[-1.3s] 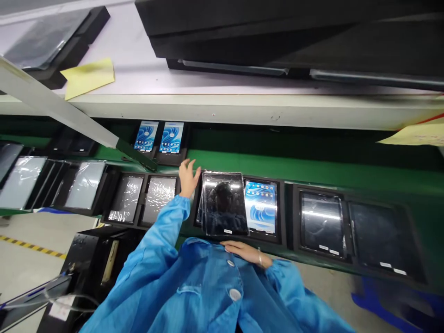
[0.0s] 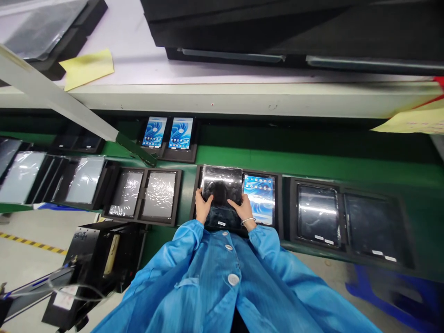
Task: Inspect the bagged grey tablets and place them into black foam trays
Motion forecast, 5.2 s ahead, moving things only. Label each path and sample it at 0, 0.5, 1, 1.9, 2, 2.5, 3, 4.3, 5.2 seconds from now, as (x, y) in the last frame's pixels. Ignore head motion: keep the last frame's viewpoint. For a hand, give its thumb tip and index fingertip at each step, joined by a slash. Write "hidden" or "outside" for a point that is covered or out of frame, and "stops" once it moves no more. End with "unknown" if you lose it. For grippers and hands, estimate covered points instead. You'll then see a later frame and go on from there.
pair of bagged grey tablets: (221, 198) (266, 205) (259, 203) (270, 195) (267, 194) (277, 209) (296, 212) (291, 214) (266, 231)
black foam separator sheet: (221, 202) (265, 208) (258, 206) hidden hidden hidden hidden hidden (258, 194)
left hand: (210, 196)/(204, 189) (257, 207)/(250, 193) (254, 201)/(246, 192) unknown
right hand: (232, 196)/(235, 193) (279, 199)/(281, 198) (274, 200)/(276, 199) (297, 209)/(304, 193) (304, 208)/(333, 183) (297, 241)/(303, 223) (305, 253)/(310, 250) (290, 250)/(298, 240) (283, 238)/(280, 231)

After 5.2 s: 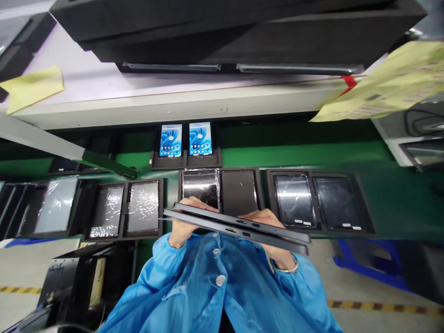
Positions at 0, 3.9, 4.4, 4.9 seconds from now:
pair of bagged grey tablets: (236, 227) (219, 251) (244, 239) (270, 214)
left hand: (203, 220)/(201, 208) (225, 267)/(212, 261) (201, 253)/(200, 232) (213, 224)/(206, 211)
right hand: (252, 231)/(250, 224) (234, 248)/(216, 228) (263, 224)/(247, 224) (279, 220)/(281, 214)

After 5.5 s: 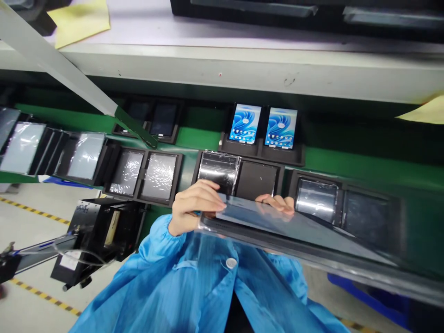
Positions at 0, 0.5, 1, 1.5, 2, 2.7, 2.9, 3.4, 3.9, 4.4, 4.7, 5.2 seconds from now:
pair of bagged grey tablets: (291, 231) (249, 189) (252, 189) (252, 193) (253, 203) (258, 204) (257, 206) (233, 201) (268, 199) (318, 203) stops
black foam tray with two dark tablets: (342, 213) (342, 213) (342, 213) (342, 213) (342, 213) (342, 213) (342, 213) (346, 210) (348, 212) (397, 224) (401, 230) (401, 230)
black foam tray with two lit tablets: (262, 132) (262, 132) (262, 132) (262, 132) (262, 132) (262, 132) (262, 132) (262, 132) (262, 132) (262, 132) (262, 132) (302, 127)
left hand: (220, 224)/(217, 206) (225, 174)/(217, 164) (221, 179)/(214, 159) (221, 180)/(214, 160) (216, 192)/(214, 177) (229, 192)/(222, 176) (235, 192)/(225, 172) (231, 182)/(227, 177) (270, 184)/(263, 176) (322, 189)/(312, 183) (302, 169)/(295, 155) unknown

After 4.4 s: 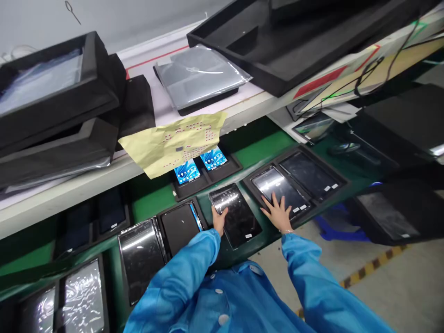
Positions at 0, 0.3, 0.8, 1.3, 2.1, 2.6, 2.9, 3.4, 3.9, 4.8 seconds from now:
black foam tray with two lit tablets: (201, 167) (201, 167) (193, 174) (183, 183) (133, 206) (131, 207) (118, 223) outside outside outside
left hand: (225, 205)/(220, 202) (203, 200)/(193, 192) unknown
right hand: (262, 208)/(262, 198) (244, 180)/(247, 172) unknown

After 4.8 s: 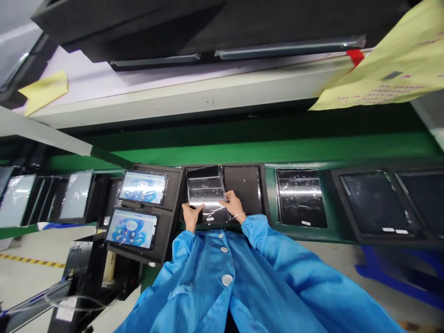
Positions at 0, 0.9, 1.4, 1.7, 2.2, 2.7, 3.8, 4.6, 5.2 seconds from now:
pair of bagged grey tablets: (300, 197) (300, 197) (300, 197) (300, 197) (300, 195) (367, 207) (306, 200) stops
pair of bagged grey tablets: (207, 193) (209, 190) (209, 190) (209, 190) (209, 190) (209, 190) (212, 195) (243, 205) (268, 218)
black foam separator sheet: (243, 189) (243, 189) (244, 191) (273, 191) (262, 185) (300, 196) hidden hidden hidden
left hand: (202, 203)/(191, 204) (201, 199)/(190, 193) (203, 193)/(188, 185) (259, 195)/(250, 189) (258, 193)/(246, 186) (295, 202)/(284, 195) (208, 198)/(195, 195) (213, 197)/(211, 187) (213, 215)/(223, 205)
right hand: (219, 197)/(221, 194) (257, 193)/(265, 190) (253, 192)/(255, 190) (285, 194)/(286, 190) (310, 196)/(311, 196) (375, 215)/(376, 208) unknown

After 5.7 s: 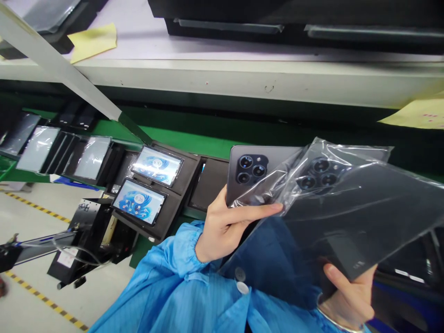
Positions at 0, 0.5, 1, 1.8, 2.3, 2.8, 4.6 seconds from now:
pair of bagged grey tablets: (309, 227) (316, 228) (316, 226) (316, 224) (333, 228) (350, 273) (309, 278)
left hand: (258, 212)/(280, 206) (251, 209)/(234, 170) (253, 202)/(237, 177) (264, 213)/(266, 217) (281, 234)/(268, 193) (262, 227)/(263, 213) (208, 236)/(216, 206)
right hand: (317, 256)/(350, 235) (315, 250)/(352, 230) (303, 243)/(337, 224) (305, 245)/(336, 227) (300, 248)/(321, 242) unknown

